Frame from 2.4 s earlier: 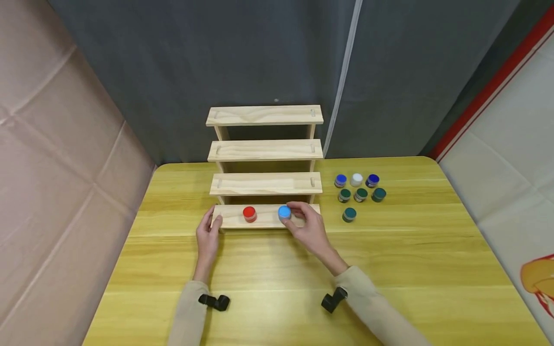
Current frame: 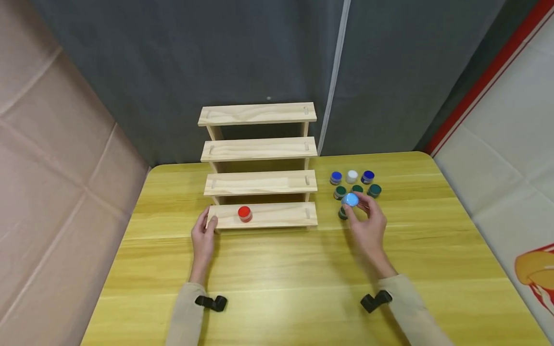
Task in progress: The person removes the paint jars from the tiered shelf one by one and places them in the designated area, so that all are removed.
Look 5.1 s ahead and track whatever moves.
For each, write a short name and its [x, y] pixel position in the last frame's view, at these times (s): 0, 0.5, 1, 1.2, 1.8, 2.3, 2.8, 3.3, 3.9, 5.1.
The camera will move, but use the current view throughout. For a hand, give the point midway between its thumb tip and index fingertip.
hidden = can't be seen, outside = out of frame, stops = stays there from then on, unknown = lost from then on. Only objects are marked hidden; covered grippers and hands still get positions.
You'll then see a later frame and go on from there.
light blue paint jar: [351, 201] [365, 200] [364, 206] [363, 207] stops
right hand: [351, 201] [366, 200] [366, 206] [365, 207] [365, 206] [364, 198] [347, 193] [323, 192] [284, 198] [242, 212]

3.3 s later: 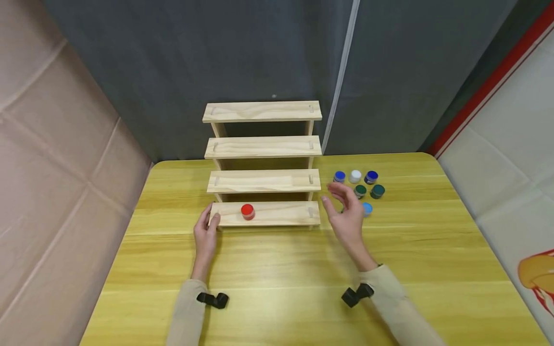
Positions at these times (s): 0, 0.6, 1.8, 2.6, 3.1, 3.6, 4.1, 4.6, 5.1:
red paint jar: [248, 211] [248, 211] [248, 211] [258, 209] [276, 207] [298, 204] [321, 200] [348, 199] [369, 201]
right hand: [327, 191] [288, 197] [245, 210] [253, 209] [272, 207] [296, 204] [320, 200] [348, 198] [370, 200]

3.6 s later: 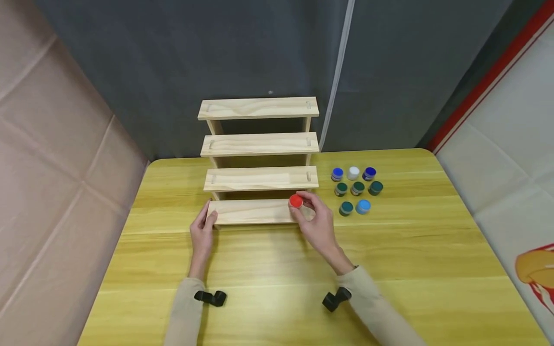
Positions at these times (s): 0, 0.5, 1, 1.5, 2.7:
red paint jar: [296, 202] [319, 198] [346, 196] [368, 198] [383, 206]
right hand: [293, 202] [318, 198] [346, 196] [368, 197] [385, 204]

